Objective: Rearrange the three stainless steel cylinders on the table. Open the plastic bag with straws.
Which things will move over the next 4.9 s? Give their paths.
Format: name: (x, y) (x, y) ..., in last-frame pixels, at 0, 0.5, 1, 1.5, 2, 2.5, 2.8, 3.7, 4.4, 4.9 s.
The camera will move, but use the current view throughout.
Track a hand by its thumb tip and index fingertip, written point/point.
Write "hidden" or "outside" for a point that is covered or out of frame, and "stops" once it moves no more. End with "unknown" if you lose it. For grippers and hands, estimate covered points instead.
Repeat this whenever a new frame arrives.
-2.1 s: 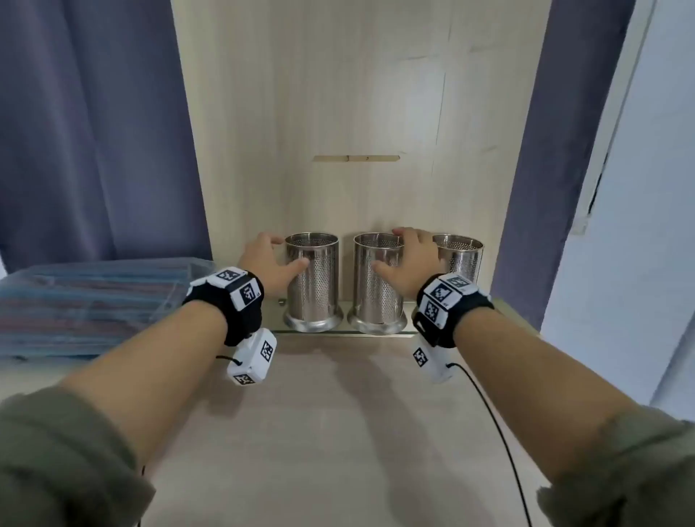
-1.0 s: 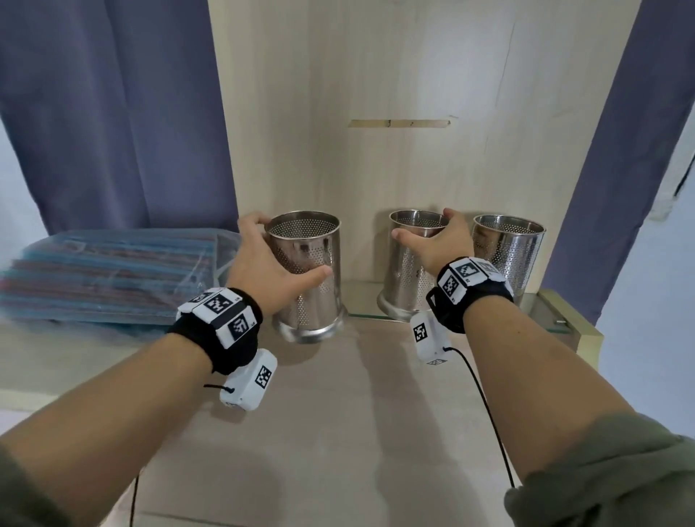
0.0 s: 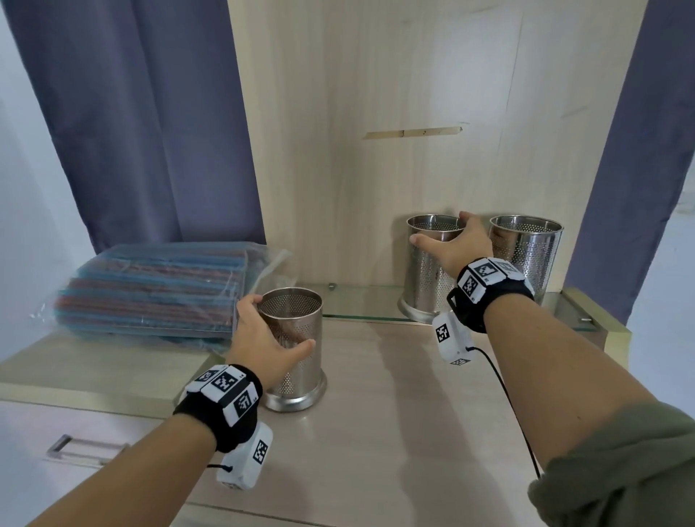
perforated steel cylinder: (292, 349) (299, 327) stops
perforated steel cylinder: (431, 267) (355, 346) (249, 426) (252, 431) (247, 450) (252, 470) (260, 475) stops
perforated steel cylinder: (523, 261) (523, 261) (523, 261) (523, 261) (520, 272) (528, 365) (531, 367) (527, 368) (601, 416) (601, 416)
clear plastic bag of red and blue straws: (163, 283) (163, 283) (163, 283) (163, 283) (163, 283) (163, 283) (163, 283) (168, 255) (405, 176) (438, 389)
left hand: (310, 342)/(261, 297) (266, 289)/(246, 273) (284, 370)/(265, 304) (293, 395)/(256, 327) (297, 388)/(252, 330) (288, 395)/(254, 333) (178, 290)/(180, 288) (221, 265)/(215, 222) (493, 136)/(445, 42) (509, 350)/(419, 242)
right hand: (414, 234)/(462, 215) (340, 305)/(385, 239) (240, 415)/(287, 302) (446, 251)/(489, 207) (488, 250)/(568, 213) (505, 347)/(561, 301) (506, 352)/(567, 307) (508, 355)/(569, 307) (488, 144)/(522, 100) (478, 281)/(463, 260)

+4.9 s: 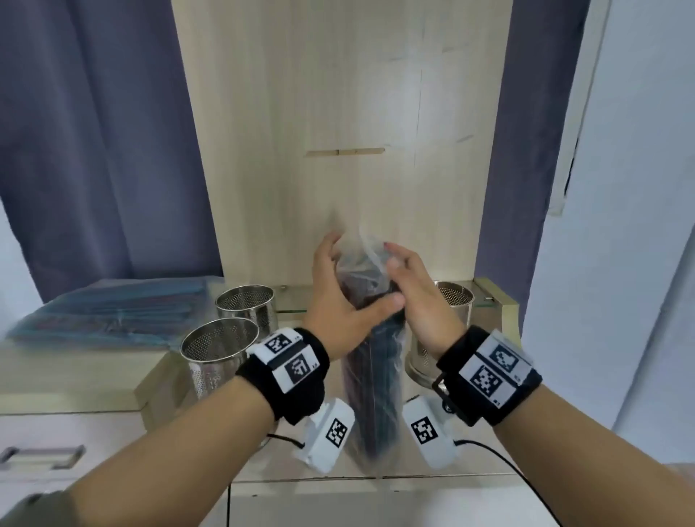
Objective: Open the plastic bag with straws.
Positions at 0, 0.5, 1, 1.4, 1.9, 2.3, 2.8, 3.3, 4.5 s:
left hand: (406, 301)/(345, 232) (369, 259)/(341, 242) (384, 238)/(381, 260) (373, 252)/(364, 278) (386, 254)/(379, 266) (384, 258)/(378, 275) (376, 247)/(377, 264) (375, 248)/(368, 247) (365, 241)/(378, 239)
right hand: (388, 259)/(381, 247) (383, 244)/(382, 238) (365, 241)/(367, 261) (381, 262)/(385, 270) (385, 253)/(385, 264) (388, 255)/(389, 269) (383, 254)/(383, 267) (385, 252)/(389, 228) (418, 264)/(387, 242)

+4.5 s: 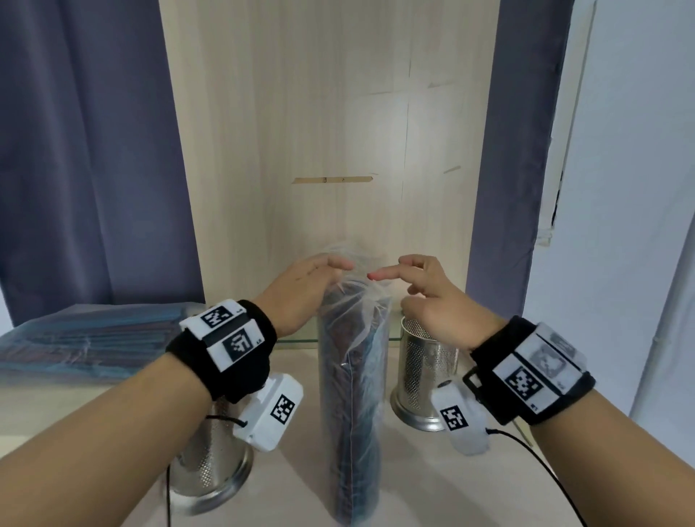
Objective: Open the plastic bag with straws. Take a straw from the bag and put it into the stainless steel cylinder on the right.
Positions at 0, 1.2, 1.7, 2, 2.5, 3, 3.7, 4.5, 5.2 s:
clear plastic bag of red and blue straws: (353, 389) (354, 395) (354, 397) (351, 399) (355, 398) (358, 407) (352, 405) (345, 379) (345, 368)
left hand: (346, 273)/(360, 271) (348, 353)/(338, 341) (347, 358)/(334, 316) (328, 346)/(309, 293) (340, 358)/(317, 285) (353, 399)/(356, 316) (360, 394)/(311, 313) (361, 409)/(326, 329) (359, 396)/(312, 326)
right hand: (401, 298)/(369, 275) (398, 328)/(391, 315) (394, 339)/(390, 319) (389, 354)/(391, 294) (386, 372)/(395, 284) (388, 389)/(363, 319) (383, 380)/(380, 321) (356, 409)/(362, 322) (354, 362)/(367, 316)

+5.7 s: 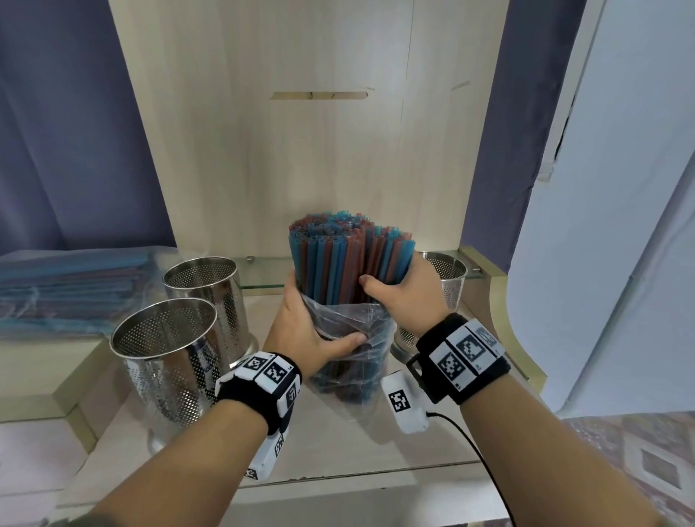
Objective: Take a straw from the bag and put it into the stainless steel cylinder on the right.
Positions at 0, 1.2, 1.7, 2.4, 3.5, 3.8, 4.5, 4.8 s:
bunch of red and blue straws: (384, 272) (407, 233) (414, 205) (469, 168) (436, 238) (436, 246) stops
left hand: (363, 336)/(304, 266) (354, 319)/(297, 267) (351, 318)/(290, 267) (348, 315)/(294, 266) stops
right hand: (362, 275)/(376, 261) (399, 197)/(397, 206) (410, 157)/(405, 156) (486, 105)/(485, 106) (421, 206)/(421, 213) (413, 228)/(424, 240) (445, 246)/(448, 241) (424, 290)/(450, 251)

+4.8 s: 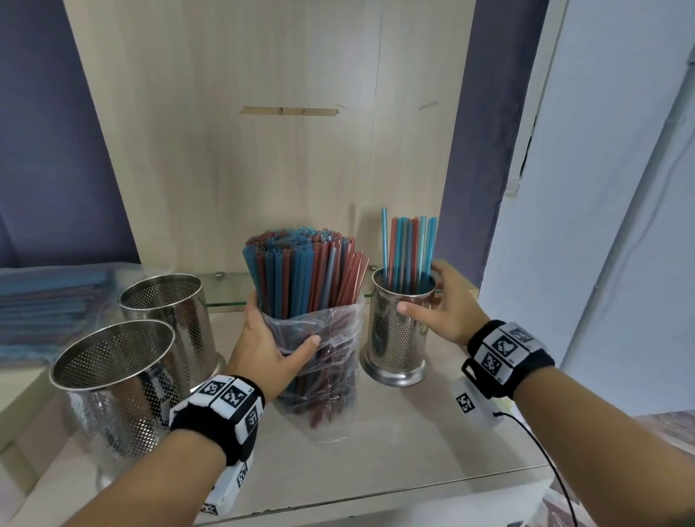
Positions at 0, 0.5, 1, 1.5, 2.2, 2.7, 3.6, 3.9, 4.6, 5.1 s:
clear plastic bag of red and blue straws: (307, 328) (313, 329) (314, 327) (325, 340) stops
bunch of red and blue straws: hidden hidden hidden hidden (260, 257) (245, 167) (385, 209) (396, 239) (387, 251) hidden
left hand: (315, 336)/(264, 285) (316, 337)/(265, 290) (313, 309)/(256, 283) (296, 260)/(258, 271) (275, 210)/(256, 221) (242, 81)/(247, 104) (388, 152)/(390, 176) (417, 201)/(398, 209) (418, 205)/(380, 169) (304, 242)/(242, 222)
right hand: (394, 306)/(421, 265) (383, 315)/(419, 268) (372, 312)/(412, 268) stops

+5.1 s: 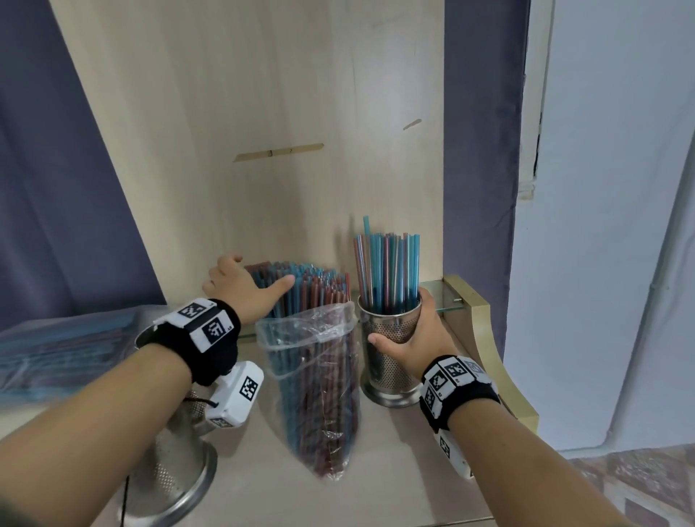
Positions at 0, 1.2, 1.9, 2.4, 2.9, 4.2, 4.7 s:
bunch of red and blue straws: hidden (267, 298) (270, 294) (262, 283) (252, 242) (351, 249) (377, 262)
left hand: (292, 274)/(236, 261) (280, 284)/(266, 299) (290, 285)/(268, 297) (275, 261)/(265, 261) (250, 185)/(244, 183) (344, 189)/(342, 200) (390, 225)/(373, 230)

